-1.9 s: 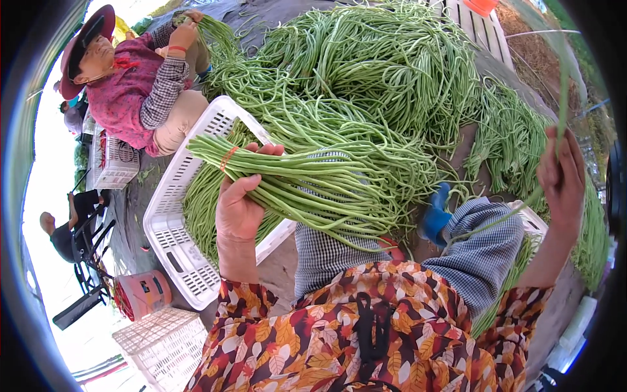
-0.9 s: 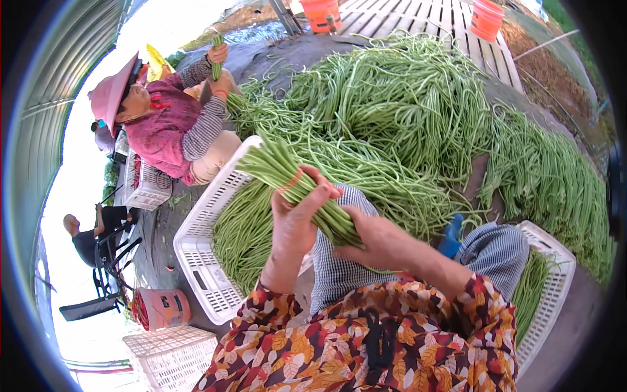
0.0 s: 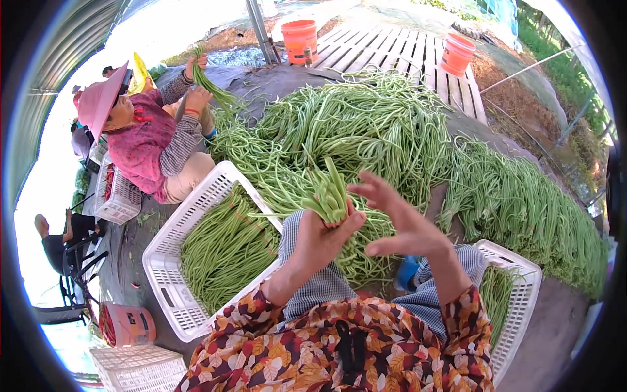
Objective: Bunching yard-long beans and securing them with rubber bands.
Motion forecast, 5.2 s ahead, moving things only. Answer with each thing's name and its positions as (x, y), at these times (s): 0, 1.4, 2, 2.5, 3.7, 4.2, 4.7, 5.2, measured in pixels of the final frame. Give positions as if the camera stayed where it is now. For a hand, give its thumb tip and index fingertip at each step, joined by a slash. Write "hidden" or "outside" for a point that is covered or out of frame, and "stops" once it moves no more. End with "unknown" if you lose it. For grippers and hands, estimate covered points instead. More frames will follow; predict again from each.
banded bunch of yard-long beans: (340, 220) (456, 182) (468, 281) (464, 281) (484, 348) (480, 350) (500, 329) (500, 329)
left hand: (363, 219)/(355, 213) (436, 231)/(443, 216) (446, 290)/(452, 285) (434, 287)/(438, 281) (515, 255)/(530, 253) (304, 179)/(315, 170) (276, 182)/(277, 176) (275, 182)/(275, 178)
right hand: (365, 241)/(361, 173) (502, 144)/(493, 131) (525, 298)/(523, 294) (490, 319)/(511, 305) (459, 376)/(462, 376) (448, 388)/(454, 388) (474, 353)/(488, 348) (490, 339)/(493, 342)

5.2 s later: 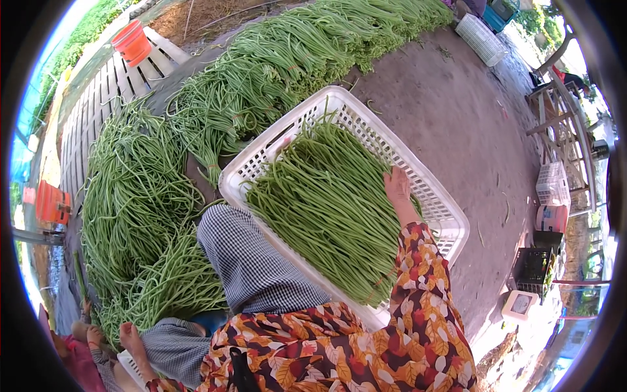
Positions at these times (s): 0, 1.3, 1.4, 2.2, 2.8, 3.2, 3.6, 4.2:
banded bunch of yard-long beans: (202, 147) (202, 147) (202, 147) (202, 147) (221, 147) (201, 139) (160, 142) (162, 264)
left hand: (132, 327)/(130, 325) (140, 325)/(137, 324) (139, 328)/(136, 326) (143, 326)/(138, 322) (144, 332)/(139, 326) (143, 327)/(137, 323) (138, 323)/(136, 322) (110, 287)/(98, 275)
right hand: (384, 174)/(392, 170) (353, 164)/(359, 145) (351, 165)/(357, 146) (204, 139)/(211, 143) (224, 169)/(232, 167) (205, 144)/(214, 146) (148, 145)/(154, 149) (152, 269)/(156, 244)

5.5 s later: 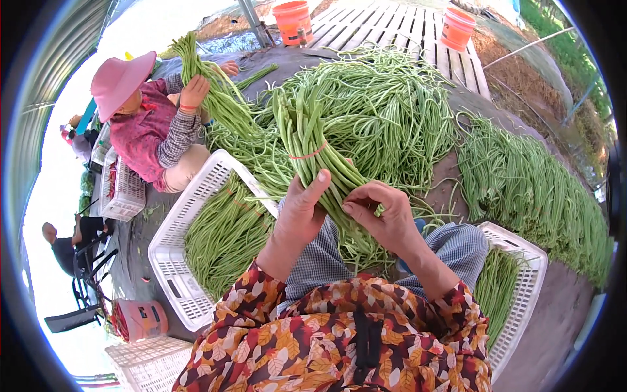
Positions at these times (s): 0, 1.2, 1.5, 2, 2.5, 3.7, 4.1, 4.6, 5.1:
banded bunch of yard-long beans: (333, 176) (306, 197) (300, 197) (300, 200) (304, 203) (303, 201) (304, 202) (305, 199) (297, 197)
single yard-long bean: hidden hidden (330, 236) (510, 152) (411, 186) hidden hidden hidden hidden
left hand: (325, 171)/(335, 155) (304, 195)/(300, 183) (273, 187)/(279, 178) (265, 187)/(283, 179) (263, 194)/(280, 185) (286, 191)/(289, 186) (275, 184)/(284, 182) (278, 184)/(284, 180) (288, 205)/(283, 184)
right hand: (346, 210)/(350, 201) (312, 202)/(318, 194) (354, 240)/(358, 233) (509, 140)/(506, 138) (416, 173)/(415, 175) (333, 223)/(325, 214) (344, 204)/(343, 198) (334, 220)/(331, 208) (315, 219)/(322, 208)

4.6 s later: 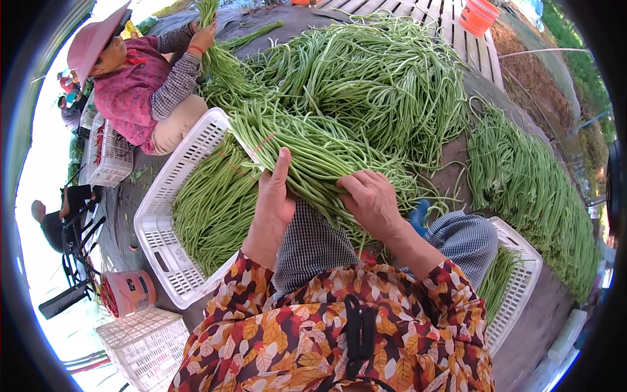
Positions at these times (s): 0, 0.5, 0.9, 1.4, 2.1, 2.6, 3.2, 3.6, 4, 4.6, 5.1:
banded bunch of yard-long beans: (312, 169) (302, 166) (304, 174) (305, 179) (303, 231) (283, 222) (314, 184) (307, 186) (300, 192) (292, 182) (294, 182)
single yard-long bean: hidden hidden hidden (506, 185) (342, 93) hidden hidden hidden hidden hidden hidden
left hand: (284, 150)/(290, 146) (294, 176)/(288, 151) (288, 161)/(277, 147) (281, 164)/(278, 151) (279, 214)/(316, 203) (254, 198)/(289, 194) (285, 197)/(304, 127) (290, 171)/(302, 153) (261, 173)/(286, 151) (282, 181)/(288, 152) (279, 169)/(290, 155)
right hand: (345, 196)/(344, 183) (325, 194)/(333, 181) (333, 212)/(330, 198) (507, 200)/(506, 188) (368, 114)/(369, 105) (335, 202)/(309, 166) (340, 247)/(330, 205) (334, 229)/(344, 182) (377, 191)/(375, 183) (317, 200)/(320, 191) (315, 201)/(317, 193)

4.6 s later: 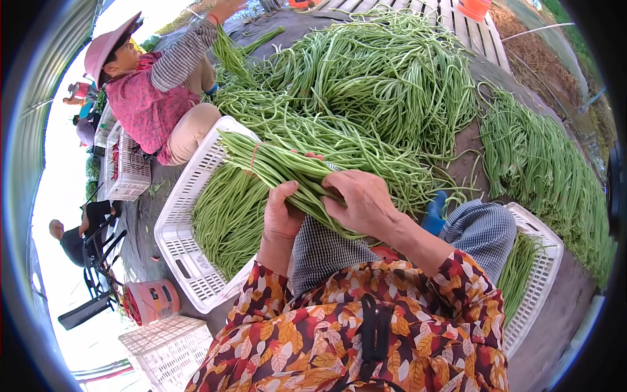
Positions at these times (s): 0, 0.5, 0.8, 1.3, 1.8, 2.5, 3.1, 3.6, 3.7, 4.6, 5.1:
single yard-long bean: hidden hidden (420, 200) (376, 86) hidden hidden hidden hidden hidden hidden hidden
single yard-long bean: hidden hidden hidden hidden hidden (317, 163) (415, 172) (372, 80) hidden hidden hidden
left hand: (293, 182)/(298, 153) (290, 171)/(301, 157) (280, 171)/(298, 158) (292, 166)/(305, 154) (293, 166)/(302, 157) (299, 171)/(307, 161) (288, 175)/(300, 161) (290, 181)/(301, 163) (290, 180)/(301, 162) (293, 172)/(303, 161) (289, 175)/(302, 161)
right hand: (329, 199)/(332, 190) (327, 199)/(330, 192) (451, 214)/(443, 206) (409, 103)/(407, 92) (351, 192)/(350, 182) (323, 165)/(327, 173) (446, 184)/(439, 181) (396, 104)/(394, 86) (368, 145)/(365, 131) (360, 206)/(365, 197) (452, 121)/(453, 118)

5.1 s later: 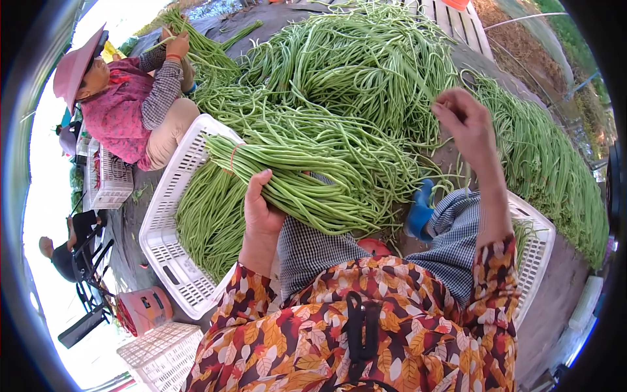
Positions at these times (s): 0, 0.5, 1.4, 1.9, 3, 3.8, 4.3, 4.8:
banded bunch of yard-long beans: (289, 178) (289, 177) (288, 183) (294, 176) (370, 177) (402, 216) (401, 216) (397, 221)
single yard-long bean: hidden (319, 177) (383, 75) hidden hidden hidden hidden hidden
left hand: (267, 172)/(281, 157) (267, 173)/(281, 158) (267, 178)/(279, 161) (274, 170)/(283, 153) (394, 194)/(397, 125) (417, 215)/(415, 185) (406, 208)/(402, 183) (410, 220)/(403, 188)
right hand: (437, 108)/(437, 104) (324, 183)/(331, 176) (430, 117)/(430, 108) (322, 215)/(331, 142) (380, 237)/(361, 173) (426, 154)/(422, 154) (403, 195)/(421, 171) (403, 207)/(428, 173)

